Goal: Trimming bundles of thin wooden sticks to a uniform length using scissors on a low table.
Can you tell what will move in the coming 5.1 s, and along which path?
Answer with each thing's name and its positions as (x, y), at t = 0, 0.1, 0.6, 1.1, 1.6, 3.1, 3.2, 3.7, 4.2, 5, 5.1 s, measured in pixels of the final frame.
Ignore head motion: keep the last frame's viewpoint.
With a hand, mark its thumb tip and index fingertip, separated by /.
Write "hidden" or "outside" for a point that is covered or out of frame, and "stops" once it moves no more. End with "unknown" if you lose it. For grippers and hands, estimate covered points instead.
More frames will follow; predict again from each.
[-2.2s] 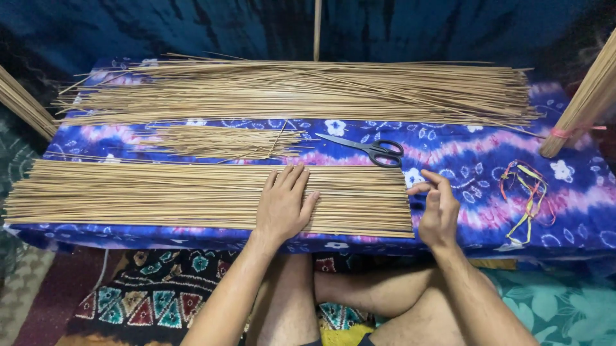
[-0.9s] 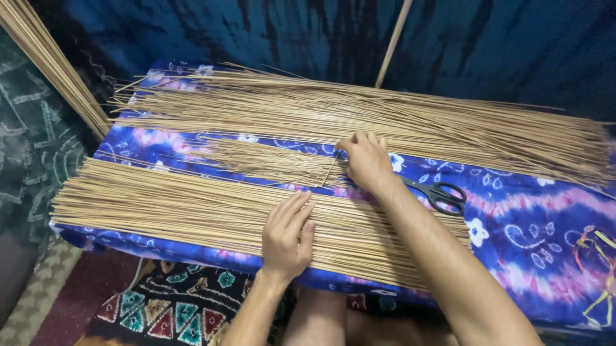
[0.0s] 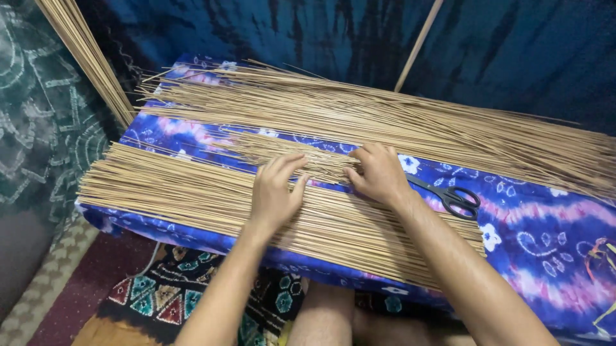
pair of long thin wooden sticks: hidden hidden hidden hidden (375, 143) (312, 200) (308, 211) (261, 196) (280, 182) (291, 191) (293, 184)
left hand: (306, 176)/(307, 162) (305, 178)/(309, 153) (309, 180)/(311, 141) (307, 180)/(308, 148) (356, 143)/(357, 138) (406, 229)/(404, 233) (426, 237)/(424, 243) (404, 227)/(406, 227) (411, 218)/(410, 224) (393, 224)/(395, 219) (392, 224)/(394, 218)
right hand: (348, 172)/(351, 157) (341, 176)/(346, 157) (312, 179)/(325, 143) (322, 175)/(331, 147) (422, 154)/(422, 147) (448, 239)/(446, 236) (436, 244)/(431, 240) (481, 247)/(482, 239) (496, 250)/(491, 243) stops

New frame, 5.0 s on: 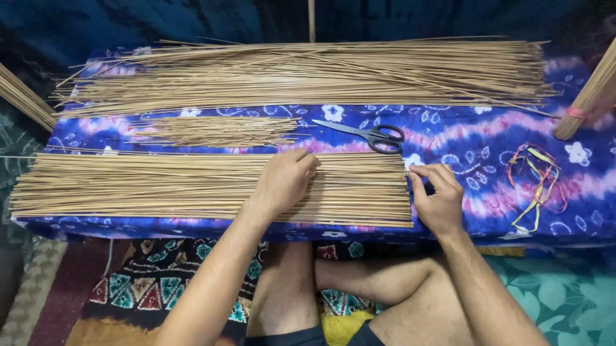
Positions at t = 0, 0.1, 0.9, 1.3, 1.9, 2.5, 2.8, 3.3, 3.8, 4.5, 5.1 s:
pair of long thin wooden sticks: (197, 163) (198, 156) (201, 148) (196, 157) (182, 188) (182, 226) (182, 230) (184, 228) (183, 223) (207, 199) (268, 192)
left hand: (313, 173)/(312, 168) (314, 174)/(313, 168) (322, 168)/(325, 161) (319, 172)/(323, 166) (308, 187)/(319, 185) (313, 197)/(325, 189) (317, 197)/(327, 191) (320, 198)/(330, 194) (329, 205)/(339, 209) (301, 194)/(300, 199) (285, 189)/(289, 177)
right hand: (411, 172)/(409, 169) (410, 172)/(408, 169) (412, 173)/(410, 170) (406, 175)/(402, 173) (410, 185)/(407, 179) (408, 182)/(418, 166) (407, 183)/(417, 168) (412, 185)/(422, 169) (360, 207)/(352, 191) (373, 207)/(369, 204) (387, 203)/(384, 204)

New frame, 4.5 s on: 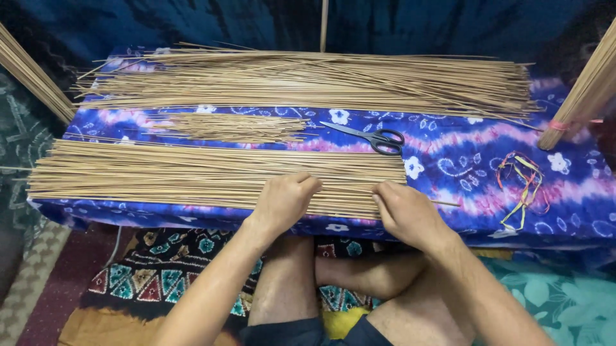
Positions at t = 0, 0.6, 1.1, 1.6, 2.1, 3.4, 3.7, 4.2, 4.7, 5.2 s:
black-handled scissors: (372, 137) (372, 137) (372, 137) (372, 137) (372, 137) (372, 137) (372, 135) (377, 128) (349, 144) (338, 150)
pair of long thin wooden sticks: (226, 185) (283, 182) (344, 195) (404, 219) (431, 229) (340, 213) (331, 206) (327, 204) (336, 215) (333, 211)
left hand: (314, 185)/(312, 190) (299, 179)/(304, 168) (318, 193)/(320, 164) (328, 203)/(336, 174) (317, 193)/(322, 167) (300, 162)/(296, 152) (302, 167)/(299, 156) (304, 166)/(302, 158) (306, 166)/(305, 156) (315, 173)/(315, 161)
right hand: (380, 200)/(377, 198) (393, 197)/(390, 198) (380, 210)/(376, 208) (349, 214)/(342, 208) (366, 215)/(357, 208) (348, 218)/(339, 219) (390, 141)/(393, 134) (391, 141)/(400, 133) (348, 173)/(377, 161) (338, 174)/(369, 160)

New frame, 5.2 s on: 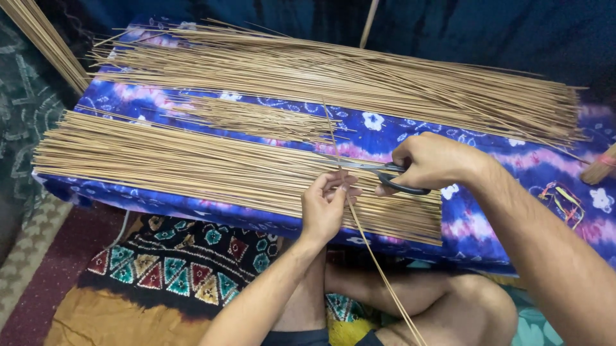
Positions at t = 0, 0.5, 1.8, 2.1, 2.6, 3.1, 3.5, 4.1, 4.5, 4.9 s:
black-handled scissors: (380, 169) (382, 168) (412, 148) stops
pair of long thin wooden sticks: (361, 231) (359, 229) (373, 254) (375, 249) (427, 239) (467, 244) (445, 237) (397, 217) (339, 198) (304, 190)
left hand: (345, 186)/(347, 173) (347, 188)/(350, 176) (335, 183)/(332, 172) (327, 173)/(324, 162) (267, 146)/(260, 137) (361, 198)/(368, 187) (360, 206)/(355, 204) (364, 212)/(361, 208) (321, 192)/(318, 192) (369, 207)/(367, 205)
right hand: (378, 196)/(412, 184) (387, 194)/(418, 179) (432, 163)/(431, 151) (387, 166)/(385, 174) (390, 216)/(386, 226) (384, 212)/(383, 218) (384, 216)/(380, 219) (385, 218)/(382, 219) (425, 217)/(422, 220) (390, 214)/(388, 215)

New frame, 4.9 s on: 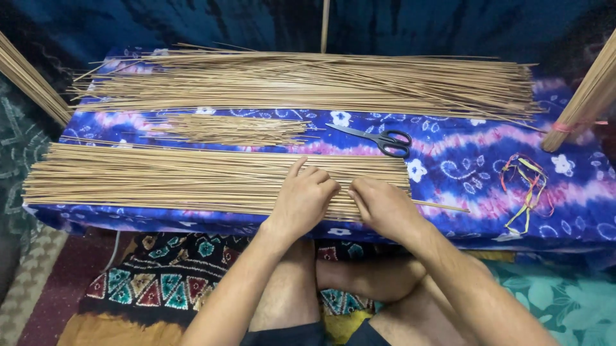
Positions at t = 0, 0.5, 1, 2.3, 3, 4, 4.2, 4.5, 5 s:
pair of long thin wooden sticks: (274, 184) (225, 178) (216, 179) (216, 184) hidden hidden hidden hidden hidden
left hand: (336, 192)/(334, 190) (300, 180)/(299, 180) (308, 183)/(306, 183) (300, 191)/(297, 186) (297, 187)/(296, 185) (296, 188)/(295, 176) (302, 192)/(292, 165) stops
right hand: (355, 195)/(356, 197) (424, 190)/(413, 188) (417, 193)/(414, 186) (412, 197)/(410, 191) (409, 192)/(405, 185) (410, 195)/(419, 175) (393, 213)/(420, 173) (386, 213)/(414, 173) (388, 209)/(418, 173)

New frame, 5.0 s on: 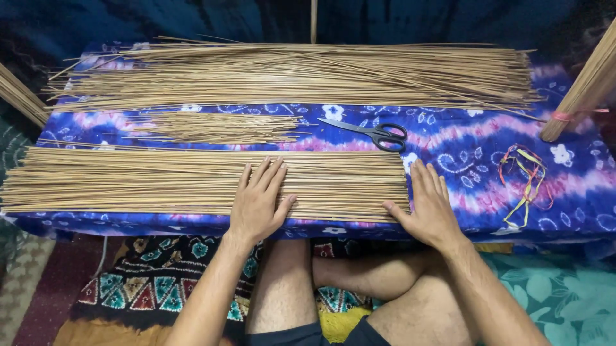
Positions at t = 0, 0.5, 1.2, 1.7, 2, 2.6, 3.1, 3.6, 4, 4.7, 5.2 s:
right hand: (384, 205)/(413, 167) (386, 195)/(412, 160) (385, 213)/(413, 177) (382, 224)/(411, 186) (387, 227)/(415, 189) (382, 226)/(409, 187) (381, 221)/(408, 184) (381, 211)/(407, 175) (380, 205)/(407, 171) (380, 220)/(408, 179) (382, 241)/(412, 196)

